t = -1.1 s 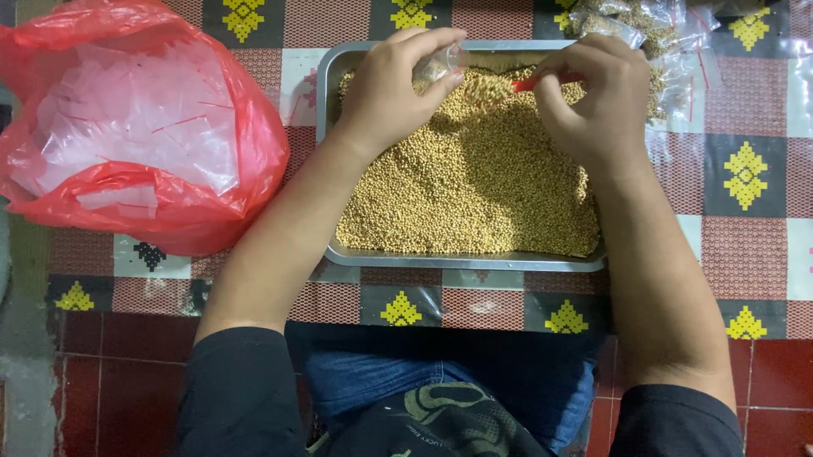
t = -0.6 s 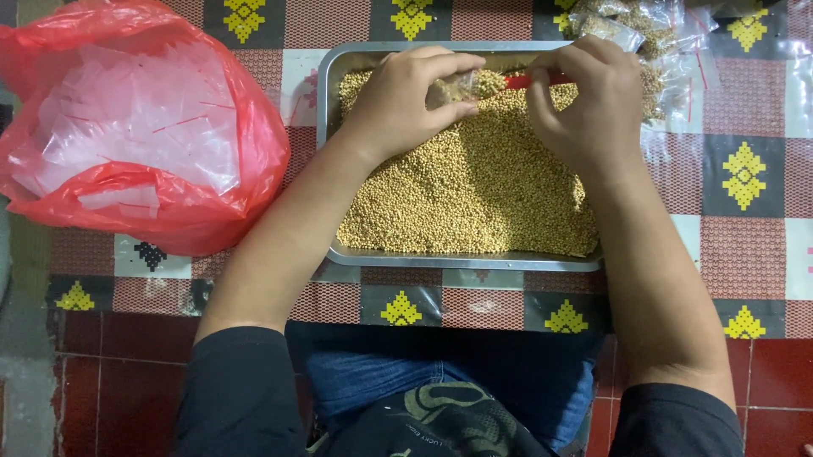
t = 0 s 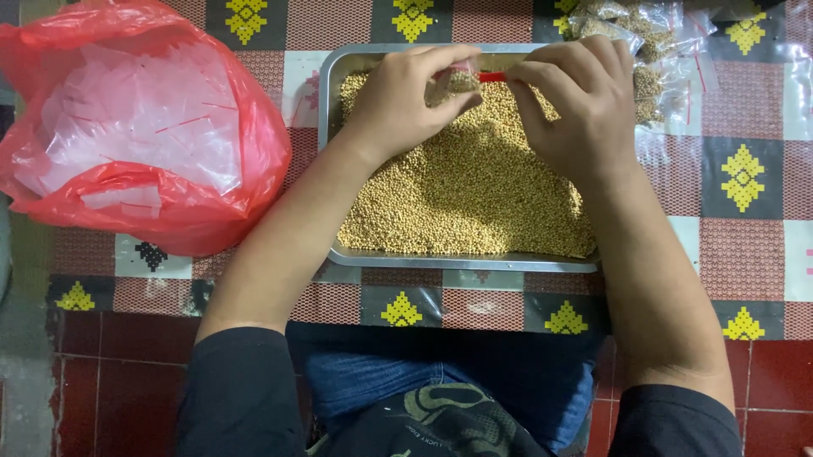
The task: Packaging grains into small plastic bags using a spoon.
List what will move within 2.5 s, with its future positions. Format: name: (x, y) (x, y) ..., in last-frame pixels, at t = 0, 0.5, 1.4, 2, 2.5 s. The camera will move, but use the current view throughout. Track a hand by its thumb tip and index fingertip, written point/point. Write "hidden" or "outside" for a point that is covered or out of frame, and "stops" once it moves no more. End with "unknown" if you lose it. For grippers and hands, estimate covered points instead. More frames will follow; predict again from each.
red plastic spoon: (498, 76) (532, 37) (516, 104) stops
small clear zip bag of grains: (455, 81) (451, 54) (481, 82) (491, 82) (491, 91)
left hand: (474, 100)/(479, 54) (469, 65)/(474, 28) (481, 77)/(489, 75) (490, 117)/(497, 83) (486, 80)/(481, 79)
right hand: (509, 71)/(516, 71) (570, 49)/(566, 46) (505, 86)/(508, 72) (530, 82)/(528, 80) (506, 92)/(513, 88)

